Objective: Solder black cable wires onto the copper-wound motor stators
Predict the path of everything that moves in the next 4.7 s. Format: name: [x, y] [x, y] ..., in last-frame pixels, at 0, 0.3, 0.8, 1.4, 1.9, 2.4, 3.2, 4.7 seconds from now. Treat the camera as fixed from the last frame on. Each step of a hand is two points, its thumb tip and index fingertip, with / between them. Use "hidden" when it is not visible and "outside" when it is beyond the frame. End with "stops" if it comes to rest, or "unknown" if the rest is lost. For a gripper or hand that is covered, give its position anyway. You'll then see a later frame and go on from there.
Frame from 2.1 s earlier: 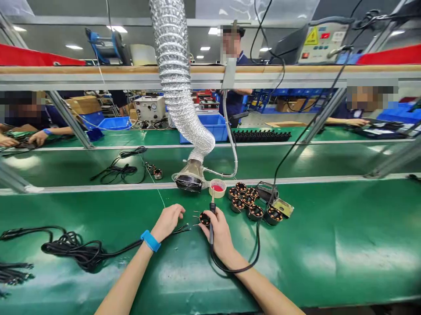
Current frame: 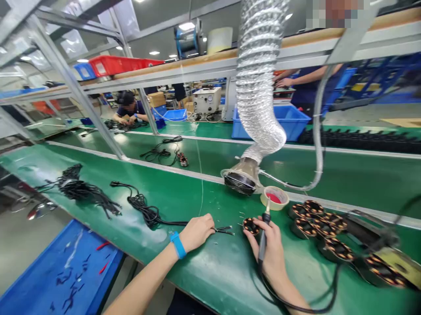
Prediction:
soldering iron: [265, 226] [267, 232] [272, 234] [266, 229] [263, 226] [265, 226] [275, 245] [280, 245]
copper-wound motor stator: [251, 227] [252, 229] [252, 234] [255, 235] [252, 233] stops
bundled black cable: [149, 214] [157, 219] stops
left hand: [214, 232]/[213, 232] [230, 262]/[227, 262] [237, 227]/[240, 229] [242, 220]/[241, 225] [245, 228]/[241, 236] [234, 216]/[233, 220] stops
right hand: [248, 229]/[254, 221] [250, 232]/[255, 224] [253, 239]/[259, 227] [251, 230]/[256, 222] [250, 227]/[250, 220] [257, 228]/[255, 215] [263, 230]/[251, 229] [269, 230]/[256, 228]

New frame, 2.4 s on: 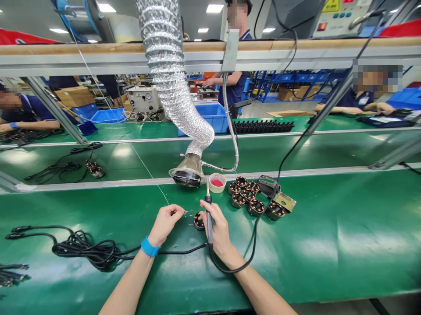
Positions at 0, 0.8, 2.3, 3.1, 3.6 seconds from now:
soldering iron: [209, 210] [217, 222] [221, 220] [199, 213] [197, 213]
right hand: [203, 214]/[200, 203] [207, 214]/[199, 216] [212, 212]/[204, 213] [195, 215]/[189, 205] [195, 216]/[187, 207]

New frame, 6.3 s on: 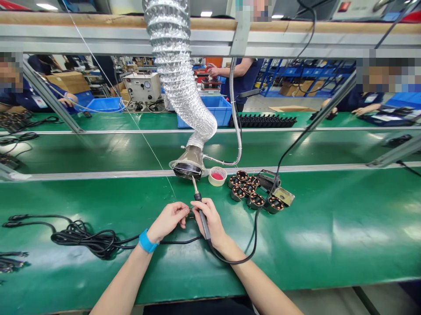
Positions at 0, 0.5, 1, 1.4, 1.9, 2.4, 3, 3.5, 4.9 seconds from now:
soldering iron: [201, 208] [203, 210] [205, 210] [222, 233] [219, 229] [222, 226] [222, 225] [202, 211] [201, 207]
right hand: [197, 211]/[191, 202] [197, 214]/[194, 205] [199, 211]/[197, 202] [211, 223]/[204, 223] [208, 221]/[201, 222] [213, 218]/[206, 218] [213, 219]/[206, 218] [197, 215]/[194, 200] [198, 211]/[191, 202]

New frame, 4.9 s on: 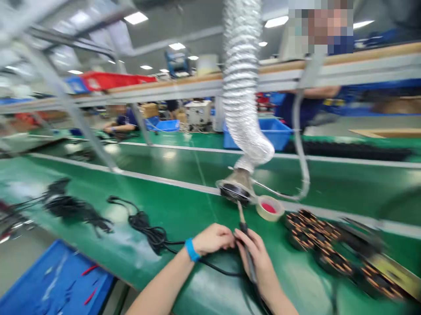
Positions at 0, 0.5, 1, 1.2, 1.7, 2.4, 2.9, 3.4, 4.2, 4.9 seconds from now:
soldering iron: [246, 241] [257, 244] [269, 247] [322, 290] [303, 243] [272, 264] [269, 257] [283, 250] [274, 221] [287, 244]
copper-wound motor stator: [238, 238] [224, 215] [214, 198] [213, 202] stops
copper-wound motor stator: hidden hidden hidden hidden [300, 232] [262, 264] [257, 260] [248, 255] stops
tape roll with red center: [270, 208] [270, 208] [270, 208] [270, 208] [270, 208] [270, 208] [270, 208] [270, 208] [266, 217] [266, 238]
left hand: [237, 241]/[235, 249] [224, 212]/[224, 220] [206, 191]/[207, 200] [197, 201]/[201, 202] unknown

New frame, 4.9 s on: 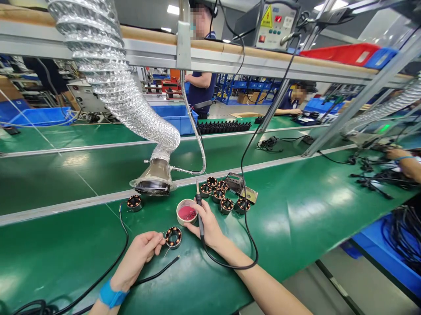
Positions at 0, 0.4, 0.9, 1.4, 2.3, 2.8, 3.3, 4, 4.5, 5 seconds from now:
soldering iron: [200, 210] [200, 212] [194, 221] [182, 228] [183, 227] [190, 227] [179, 227] [171, 250] [178, 231] [183, 235]
left hand: [164, 231]/[165, 244] [164, 232]/[166, 244] [165, 234]/[165, 244] [162, 227]/[167, 240] [162, 243]/[156, 255] [161, 251]/[158, 249] [159, 239]/[158, 256] [169, 265]/[169, 262] unknown
right hand: [187, 223]/[189, 206] [189, 226]/[189, 211] [181, 240]/[183, 221] [175, 240]/[169, 231] [172, 240]/[170, 229] [177, 238]/[176, 230] [165, 239]/[166, 231] [156, 262]/[154, 251] [162, 252]/[166, 238] [171, 244]/[170, 231]

